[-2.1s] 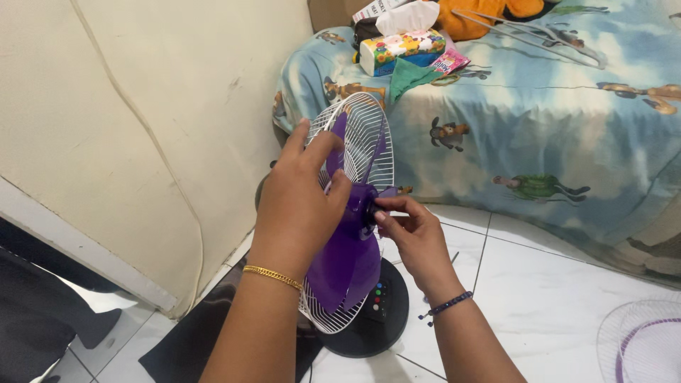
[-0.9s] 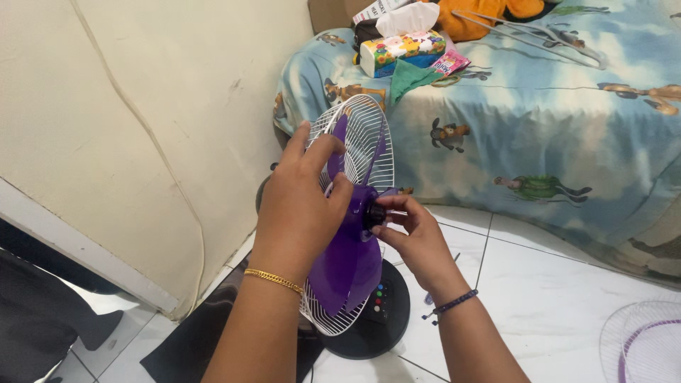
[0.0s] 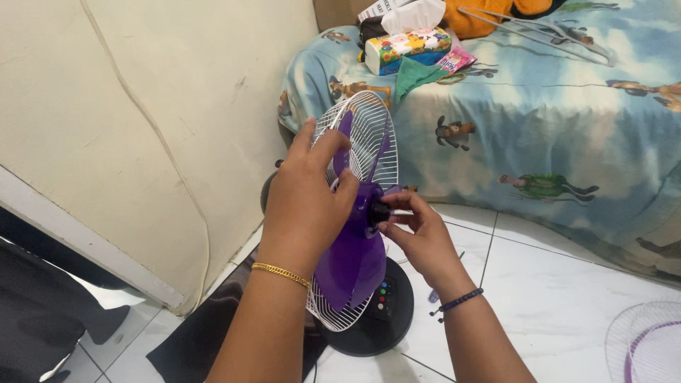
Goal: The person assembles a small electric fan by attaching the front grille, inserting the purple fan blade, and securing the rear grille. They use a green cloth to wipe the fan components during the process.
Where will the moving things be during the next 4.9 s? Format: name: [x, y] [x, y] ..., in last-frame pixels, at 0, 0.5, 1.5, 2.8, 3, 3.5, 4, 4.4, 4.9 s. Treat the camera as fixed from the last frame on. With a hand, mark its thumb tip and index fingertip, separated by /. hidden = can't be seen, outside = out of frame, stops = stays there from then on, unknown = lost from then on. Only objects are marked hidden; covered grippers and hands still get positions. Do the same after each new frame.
left hand: [347, 171]/[346, 143] [348, 172]/[346, 143] [347, 172]/[346, 144] [346, 173]/[345, 145] [348, 168]/[345, 143] [353, 168]/[346, 143] [353, 167]/[349, 123] stops
right hand: [378, 226]/[383, 202] [377, 225]/[385, 201] [378, 223]/[387, 202] [378, 221]/[383, 204] [376, 217]/[380, 215] [380, 211]/[387, 217] [373, 207]/[387, 219] [373, 213]/[386, 214] [373, 211]/[390, 219]

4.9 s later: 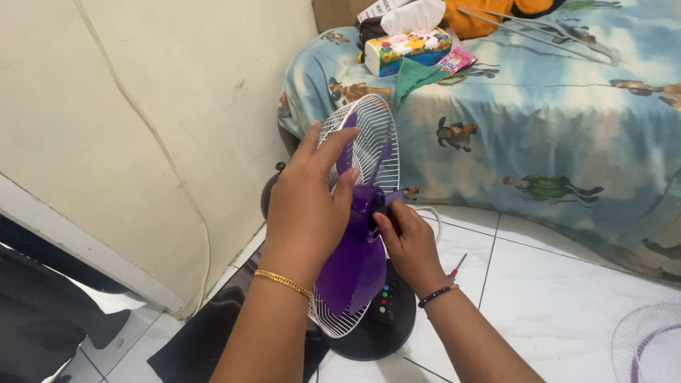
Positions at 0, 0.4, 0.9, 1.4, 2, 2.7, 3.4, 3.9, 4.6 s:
purple fan blade: [361, 220] [362, 220] [360, 226] [362, 220] [360, 222] [341, 213] stops
white front grille with black badge: [652, 348] [652, 348] [652, 348] [652, 348] [652, 348] [652, 348] outside outside outside
left hand: [357, 172]/[354, 131] [357, 175]/[358, 132] [375, 195]/[351, 126] [358, 182]/[358, 134] [364, 184]/[353, 132] [616, 284]/[615, 248] outside outside [603, 203]/[554, 163]
right hand: [375, 214]/[392, 222] [373, 224]/[384, 210] [377, 222]/[387, 216] [376, 221]/[386, 215] [379, 223]/[389, 219] [636, 270]/[635, 266] outside outside [611, 275]/[639, 239]

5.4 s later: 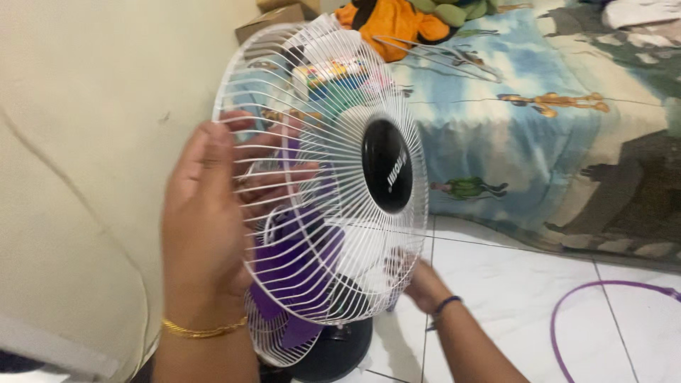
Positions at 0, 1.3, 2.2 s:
white front grille with black badge: [335, 176] [297, 202] [288, 258]
left hand: [217, 128]/[257, 125] [159, 142]/[209, 151] [251, 295]/[220, 298]
right hand: [398, 254]/[386, 255] [420, 162]/[372, 169] [337, 180]/[317, 179]

